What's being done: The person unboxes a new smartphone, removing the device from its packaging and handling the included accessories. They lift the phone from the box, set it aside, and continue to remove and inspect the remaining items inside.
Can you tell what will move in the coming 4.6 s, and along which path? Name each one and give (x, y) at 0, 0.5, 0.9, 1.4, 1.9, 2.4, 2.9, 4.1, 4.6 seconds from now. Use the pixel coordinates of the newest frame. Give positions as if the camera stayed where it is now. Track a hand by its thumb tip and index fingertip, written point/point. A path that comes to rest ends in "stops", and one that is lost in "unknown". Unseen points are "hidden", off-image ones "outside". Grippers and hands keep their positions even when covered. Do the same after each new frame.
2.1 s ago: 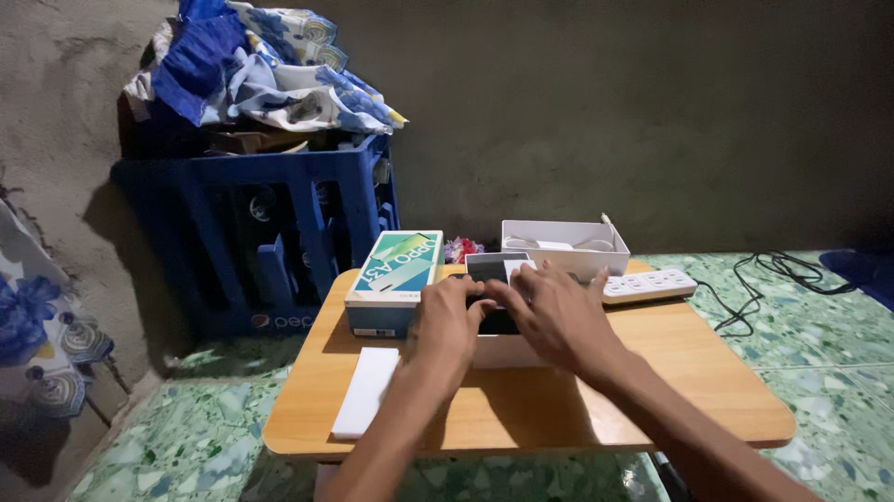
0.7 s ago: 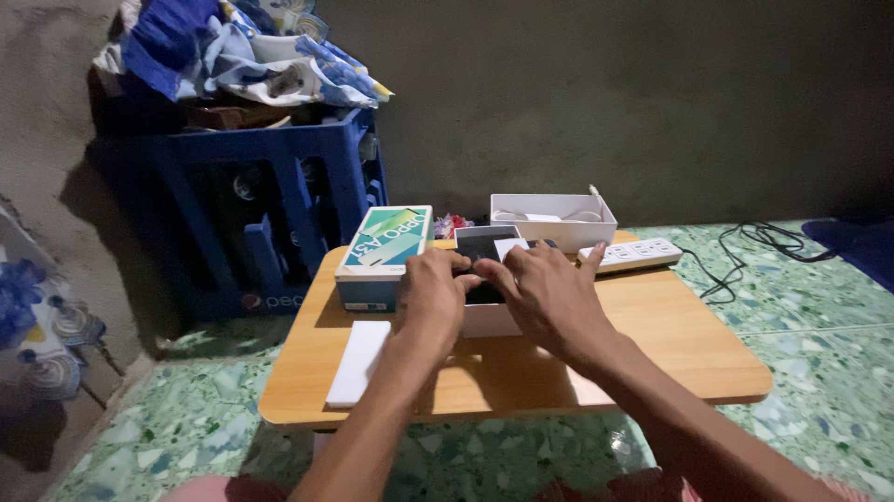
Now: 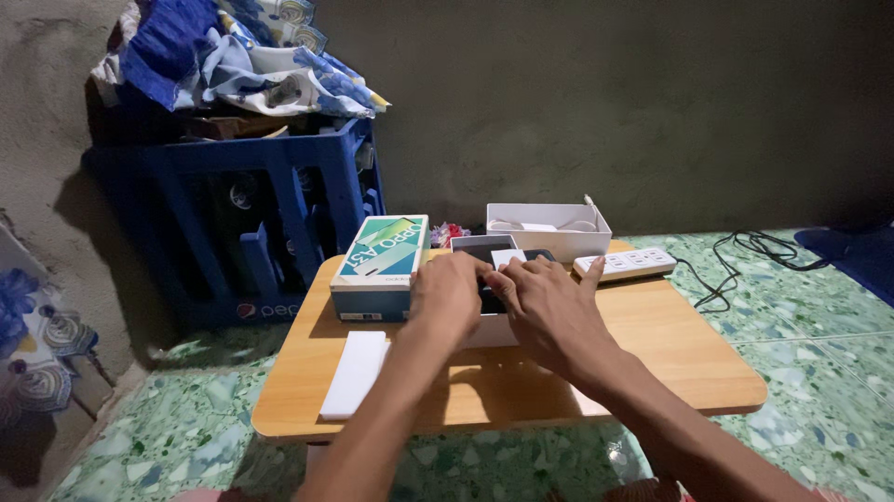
small white wipe: (508, 261) (506, 258) (502, 253) (500, 260) (500, 263) (500, 269) (499, 266) (494, 259) (486, 253)
left hand: (466, 294)/(486, 279) (483, 288)/(481, 283) (476, 288)/(476, 279) (475, 280)/(479, 281) (476, 283)/(475, 277) (475, 291)/(474, 277) (473, 290)/(473, 280) (485, 292)/(476, 286) (483, 290)/(472, 284)
right hand: (501, 276)/(505, 280) (500, 286)/(489, 284) (494, 283)/(484, 272) (490, 286)/(480, 277) (499, 302)/(479, 283) (498, 306)/(484, 287) (495, 289)/(484, 290) (484, 279)/(469, 260) (478, 276)/(469, 254)

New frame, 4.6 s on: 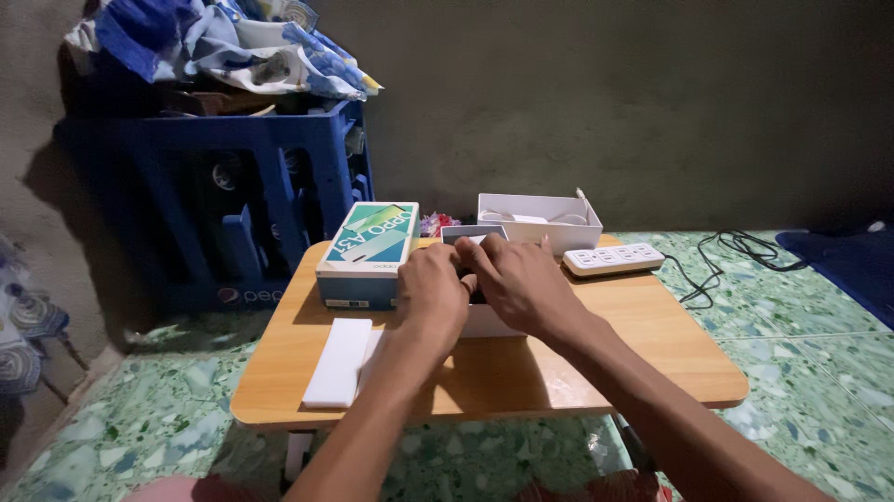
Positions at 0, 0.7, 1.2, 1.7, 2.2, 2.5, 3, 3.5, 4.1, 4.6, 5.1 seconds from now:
black smartphone: (471, 266) (473, 268) (474, 272) (485, 265) (487, 264) (479, 266) (482, 266) (487, 265) stops
small white wipe: (478, 241) (486, 239) (488, 243) (500, 258) (505, 255) (492, 242) (499, 253) (509, 259) (520, 258) (530, 249) (523, 246)
left hand: (474, 278)/(463, 273) (475, 278)/(465, 270) (478, 282)/(479, 265) (478, 273)/(471, 262) (478, 272)/(474, 267) (482, 281)/(471, 271) (481, 281)/(475, 267) (481, 279)/(474, 265) (488, 279)/(472, 260) (490, 280)/(474, 263) (482, 282)/(471, 268)
right hand: (469, 264)/(461, 242) (472, 256)/(466, 241) (471, 243)/(484, 269) (491, 287)/(483, 279) (497, 279)/(480, 268) (472, 245)/(489, 276) (490, 264)/(498, 294) (497, 276)/(506, 302) (511, 292)/(486, 278) (495, 266)/(528, 290) (486, 244)/(519, 272)

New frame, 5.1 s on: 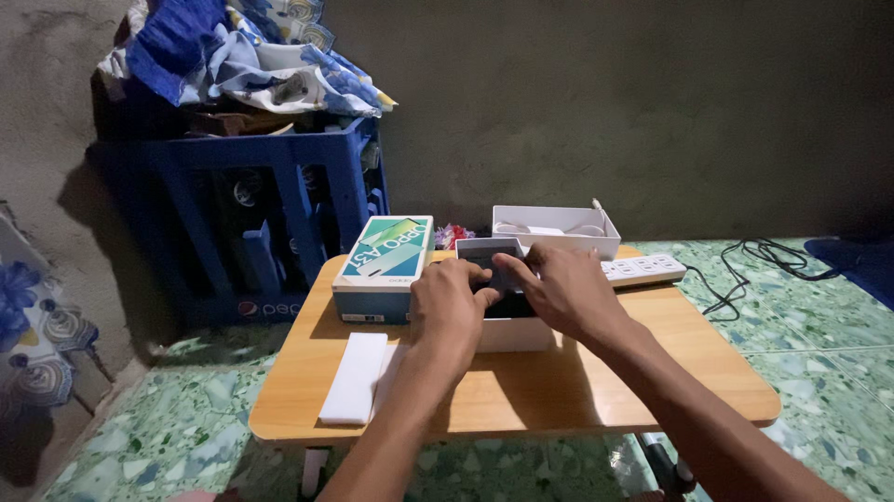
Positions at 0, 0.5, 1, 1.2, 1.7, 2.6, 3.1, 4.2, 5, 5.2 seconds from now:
black smartphone: (503, 275) (503, 273) (506, 277) (497, 279) (510, 279) (519, 276) (512, 279) (507, 280) (523, 277) (522, 277)
small white wipe: (539, 259) (532, 257) (523, 271) (506, 255) (511, 271) (487, 275) (485, 280) (485, 288) hidden hidden
left hand: (497, 297)/(486, 282) (492, 293)/(485, 280) (492, 293)/(486, 272) (495, 296)/(485, 287) (489, 295)/(479, 253) (480, 299)/(477, 272) (470, 314)/(460, 299) (498, 301)/(476, 282) (491, 291)/(490, 288) (488, 293)/(492, 289)
right hand: (501, 258)/(534, 286) (497, 274)/(531, 292) (517, 297)/(497, 291) (493, 261)/(510, 297) (493, 286)/(507, 306) (491, 240)/(497, 266) (498, 282)/(504, 288) (503, 269)/(507, 280) (508, 249)/(509, 286) (508, 250)/(504, 287)

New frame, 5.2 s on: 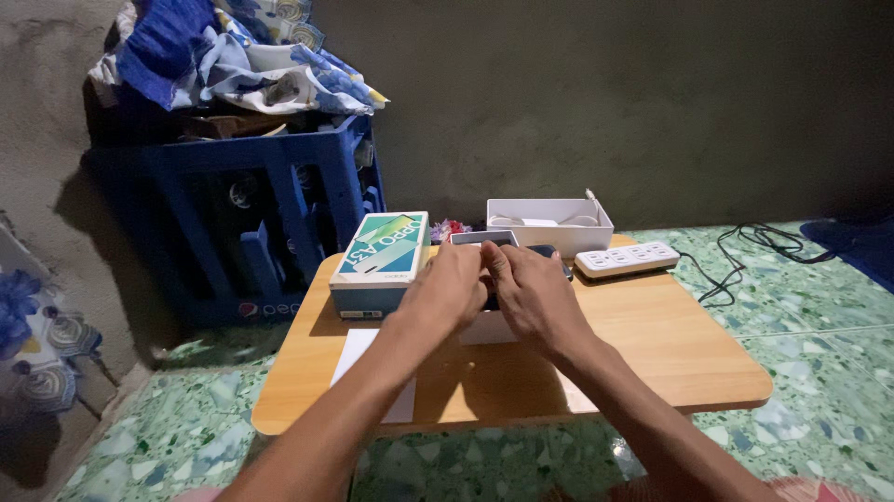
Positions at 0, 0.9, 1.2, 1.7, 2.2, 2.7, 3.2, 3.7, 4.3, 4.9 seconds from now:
small white wipe: hidden hidden hidden hidden (459, 276) (440, 273) (435, 280) (449, 267) (464, 253) (476, 253)
left hand: (473, 284)/(477, 280) (476, 283)/(467, 281) (474, 285)/(465, 276) (470, 263)/(461, 266) (472, 281)/(453, 283) (469, 300)/(447, 307) (467, 317)/(446, 314) (464, 257)/(454, 276) (469, 261)/(467, 265) (481, 275)/(472, 275)
right hand: (488, 241)/(488, 277) (486, 249)/(496, 276) (488, 250)/(498, 284) (485, 258)/(488, 271) (480, 262)/(487, 273) (476, 262)/(489, 276) (474, 269)/(488, 282) (478, 266)/(494, 281) (481, 270)/(485, 275) (489, 247)/(492, 273)

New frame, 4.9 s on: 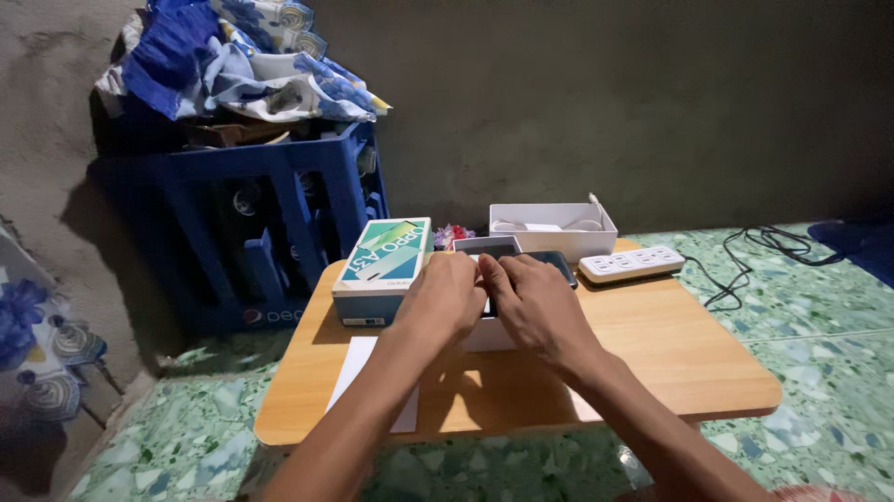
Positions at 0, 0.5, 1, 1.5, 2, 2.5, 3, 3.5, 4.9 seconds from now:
black smartphone: (507, 273) (499, 272) (483, 281) (486, 280) (488, 280) stops
small white wipe: (474, 261) (470, 264) (468, 267) (480, 264) (488, 255) (495, 249) (493, 259) (494, 264) (491, 267)
left hand: (479, 284)/(470, 283) (484, 279)/(475, 291) (479, 285)/(473, 294) (481, 292)/(481, 293) (495, 272)/(497, 274) (504, 265)/(496, 269) (496, 283)/(510, 283) (496, 287)/(498, 294) (462, 256)/(451, 216)
right hand: (486, 256)/(490, 281) (523, 262)/(530, 261) (501, 273)/(513, 255) (508, 274)/(519, 254) (509, 277)/(520, 256) (508, 272)/(519, 257) (510, 277)/(521, 258) (503, 279)/(524, 254) (481, 292)/(485, 270)

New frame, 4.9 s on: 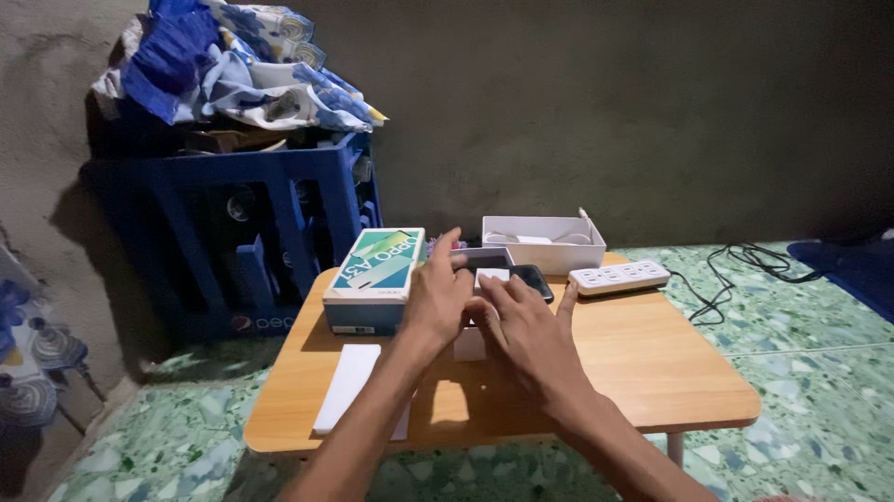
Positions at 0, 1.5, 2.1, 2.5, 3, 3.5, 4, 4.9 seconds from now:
small white wipe: (490, 278) (500, 273) (506, 276) (510, 267) (516, 262) (530, 276) (529, 281) (518, 281)
left hand: (462, 266)/(453, 226) (476, 300)/(474, 285) (484, 298)/(477, 280) (483, 301)/(475, 285) (481, 305)/(472, 287) (482, 302)/(472, 279) (483, 301)/(473, 282) (487, 303)/(480, 280)
right hand: (481, 302)/(484, 280) (488, 293)/(503, 306) (489, 294)/(507, 307) (488, 288)/(510, 283) (489, 271)/(514, 288) (499, 301)/(523, 278) (502, 329)/(515, 287) (487, 310)/(528, 318)

